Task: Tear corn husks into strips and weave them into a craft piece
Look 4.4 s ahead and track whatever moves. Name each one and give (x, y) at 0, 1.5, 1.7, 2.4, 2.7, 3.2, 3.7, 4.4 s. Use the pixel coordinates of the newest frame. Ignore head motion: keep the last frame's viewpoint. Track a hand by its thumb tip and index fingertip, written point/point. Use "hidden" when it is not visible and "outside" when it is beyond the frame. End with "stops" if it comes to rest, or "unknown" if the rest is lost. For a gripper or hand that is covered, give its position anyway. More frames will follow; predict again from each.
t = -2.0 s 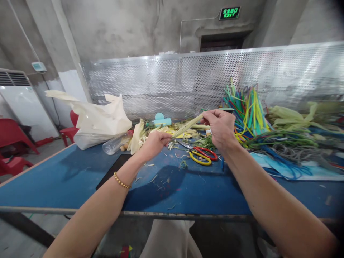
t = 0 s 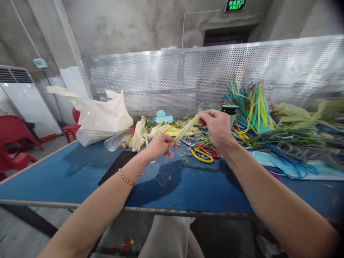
pale yellow corn husk: (187, 128) (184, 126) (172, 124) (165, 124) (165, 124) (166, 123) (166, 124) (171, 129)
left hand: (174, 145)/(176, 149) (172, 140)/(173, 145) (168, 133)/(169, 136) (164, 130)/(165, 132) (165, 129)/(166, 132) (164, 130)/(166, 132) (165, 131)/(166, 133) (169, 135)/(171, 140)
right hand: (199, 114)/(199, 117) (194, 115)/(193, 119) (190, 127)/(190, 130) (185, 139)/(189, 141) (185, 134)/(186, 138) (177, 142)/(177, 143) (184, 136)/(185, 133) (175, 139)/(172, 139)

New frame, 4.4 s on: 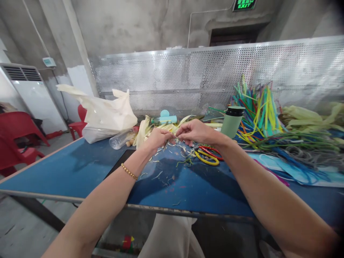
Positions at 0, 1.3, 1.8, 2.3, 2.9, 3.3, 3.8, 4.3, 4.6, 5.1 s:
pale yellow corn husk: (175, 129) (173, 130) (173, 131) (177, 131) (174, 128) (172, 123) (170, 123) (168, 132) (173, 133) (175, 139)
left hand: (174, 135)/(175, 140) (170, 135)/(173, 139) (171, 135)/(173, 137) (175, 136)/(176, 138) (174, 135)/(174, 136) (173, 129)/(175, 130) (173, 130)/(175, 130) (168, 130)/(169, 132) (180, 141)/(184, 143) (172, 145)/(175, 148)
right hand: (179, 139)/(177, 139) (194, 139)/(192, 139) (197, 145)/(196, 147) (196, 153)/(192, 152) (180, 139)/(182, 143) (168, 136)/(170, 140) (171, 133)/(174, 139) (181, 139)/(180, 144) (180, 147)/(178, 152) (180, 146)/(180, 151)

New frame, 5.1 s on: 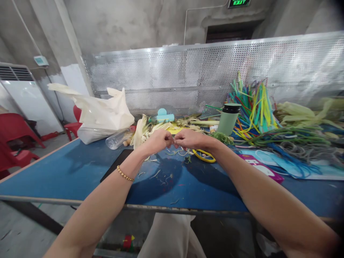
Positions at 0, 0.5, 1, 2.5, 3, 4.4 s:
pale yellow corn husk: (172, 138) (159, 141) (157, 147) (160, 153) (160, 155) (159, 151)
left hand: (170, 144)/(173, 147) (169, 136)/(168, 137) (168, 137)/(167, 138) (170, 141)/(171, 142) (174, 147)/(174, 149) (165, 132)/(165, 135)
right hand: (177, 144)/(177, 149) (186, 137)/(189, 141) (180, 152)/(178, 151) (182, 145)/(181, 147) (180, 143)/(178, 144) (174, 143)/(173, 146)

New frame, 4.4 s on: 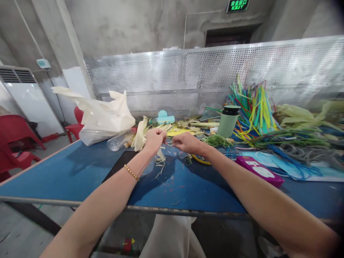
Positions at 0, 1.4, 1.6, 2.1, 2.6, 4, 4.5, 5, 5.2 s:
left hand: (166, 134)/(166, 136) (169, 132)/(166, 136) (165, 134)/(165, 137) (169, 142)/(171, 145) (170, 132)/(167, 135) (178, 137)/(173, 140) (168, 133)/(165, 134) unknown
right hand: (175, 145)/(173, 147) (172, 141)/(174, 144) (174, 142)/(173, 145) (176, 136)/(175, 139) (170, 139)/(173, 142) (175, 135)/(177, 136) (170, 139)/(172, 142) (173, 135)/(170, 134) (175, 131)/(172, 132)

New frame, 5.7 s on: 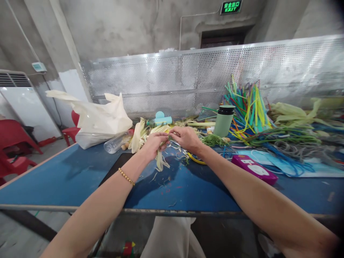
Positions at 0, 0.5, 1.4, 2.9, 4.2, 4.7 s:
left hand: (170, 139)/(169, 137) (165, 136)/(165, 139) (167, 141)/(168, 143) (172, 146)/(171, 148) (173, 143)/(170, 145) (173, 144)/(171, 145)
right hand: (170, 135)/(169, 136) (169, 137)/(169, 138) (170, 136)/(171, 138) (176, 140)/(175, 143) (175, 143)/(174, 146) (176, 142)/(172, 145)

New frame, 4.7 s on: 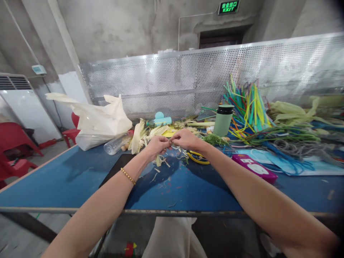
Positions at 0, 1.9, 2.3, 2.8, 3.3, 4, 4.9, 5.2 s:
pale yellow corn husk: (160, 158) (159, 156) (159, 156) (160, 153) (163, 156) (167, 161) stops
left hand: (173, 144)/(170, 145) (163, 139)/(161, 138) (165, 137)/(164, 138) (169, 138)/(166, 138) (168, 140)/(166, 139) (170, 146)/(169, 145) stops

